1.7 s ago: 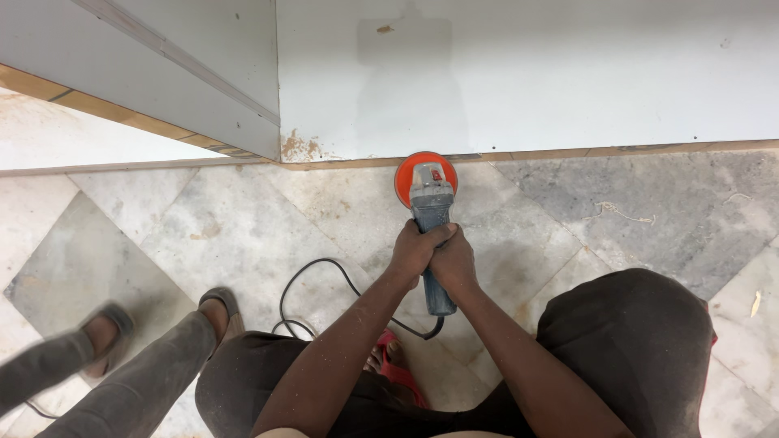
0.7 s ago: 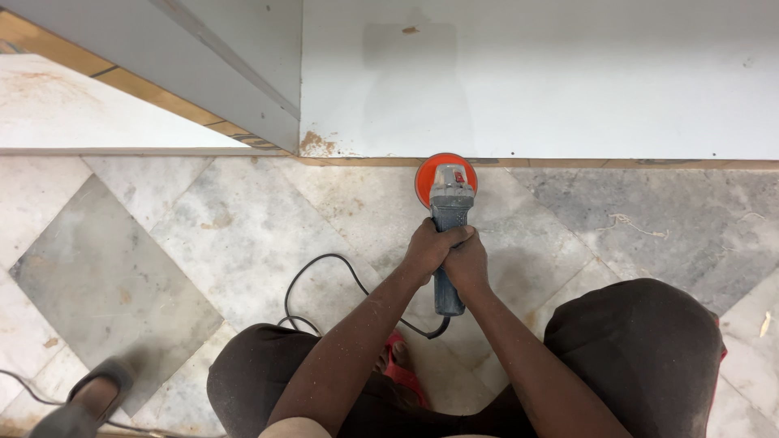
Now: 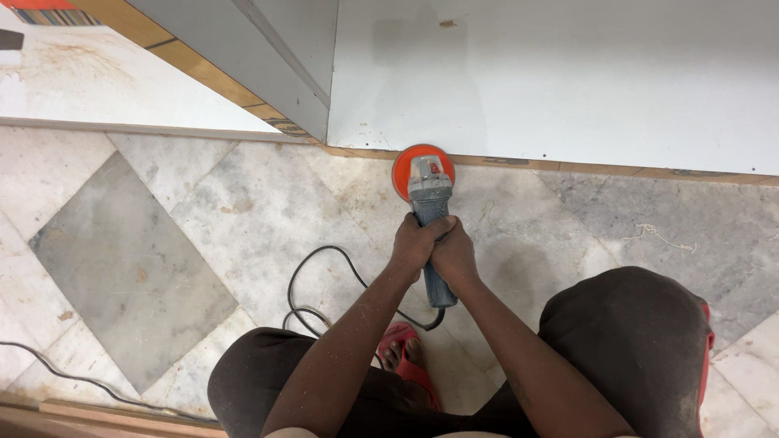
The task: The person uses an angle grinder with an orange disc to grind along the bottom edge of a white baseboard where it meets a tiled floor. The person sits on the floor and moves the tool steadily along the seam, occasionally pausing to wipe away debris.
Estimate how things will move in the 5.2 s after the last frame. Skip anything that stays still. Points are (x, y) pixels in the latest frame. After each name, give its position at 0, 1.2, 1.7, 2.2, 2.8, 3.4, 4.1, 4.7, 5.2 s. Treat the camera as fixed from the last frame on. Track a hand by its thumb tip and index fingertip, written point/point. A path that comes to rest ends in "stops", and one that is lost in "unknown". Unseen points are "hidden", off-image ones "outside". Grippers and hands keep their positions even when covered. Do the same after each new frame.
angle grinder with orange disc: (430, 202) (476, 212) (437, 207) (514, 218) (484, 216) (501, 215) (506, 218) (505, 217) (473, 213)
left hand: (451, 217)/(434, 221) (495, 230)/(474, 229) (457, 222)/(439, 225) (533, 241)/(503, 238) (504, 234)/(479, 234) (522, 235)/(494, 236) (526, 236)/(499, 235) (526, 237)/(498, 236) (492, 230)/(470, 231)
right hand: (422, 232)/(440, 226) (459, 241)/(476, 237) (425, 237)/(445, 230) (493, 244)/(503, 244) (468, 244)/(484, 240) (483, 241)/(491, 240) (487, 243)/(499, 240) (486, 245)/(497, 244) (457, 241)/(474, 238)

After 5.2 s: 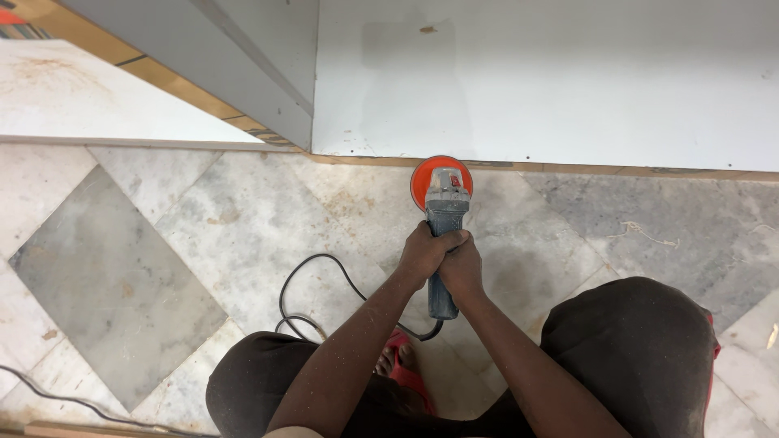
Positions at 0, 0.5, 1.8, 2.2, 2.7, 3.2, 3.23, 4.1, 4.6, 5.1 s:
angle grinder with orange disc: (446, 215) (405, 213) (448, 217) (445, 216) (413, 205) (434, 211) (435, 211) (451, 212) (421, 206) (449, 216)
left hand: (463, 233)/(444, 234) (422, 227)/(407, 229) (467, 233)/(448, 234) (464, 233)/(446, 233) (430, 217)/(418, 222) (452, 226)/(437, 230) (454, 226)/(438, 230) (471, 228)/(453, 231) (440, 219)/(427, 224) (470, 230)/(452, 235)
right hand: (430, 245)/(448, 240) (392, 243)/(414, 234) (433, 245)/(455, 241) (431, 248)/(451, 242) (403, 236)/(426, 224) (422, 242)/(445, 236) (424, 242)/(446, 235) (440, 243)/(461, 237) (414, 235)/(435, 227) (438, 248)/(461, 240)

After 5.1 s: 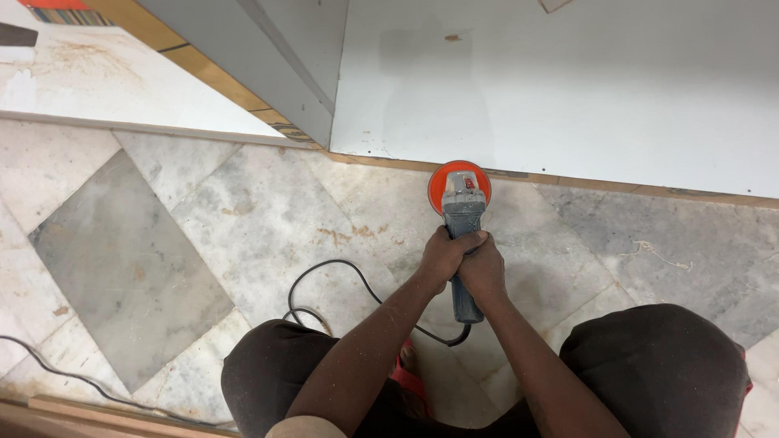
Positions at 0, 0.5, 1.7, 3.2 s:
angle grinder with orange disc: (463, 218) (498, 229) (599, 257) (537, 241)
left hand: (482, 233)/(464, 237) (518, 246)/(496, 248) (619, 283)/(592, 278) (562, 262)/(531, 260)
right hand: (449, 248)/(472, 243) (482, 256)/(504, 253) (574, 279)/(582, 280) (523, 266)/(536, 264)

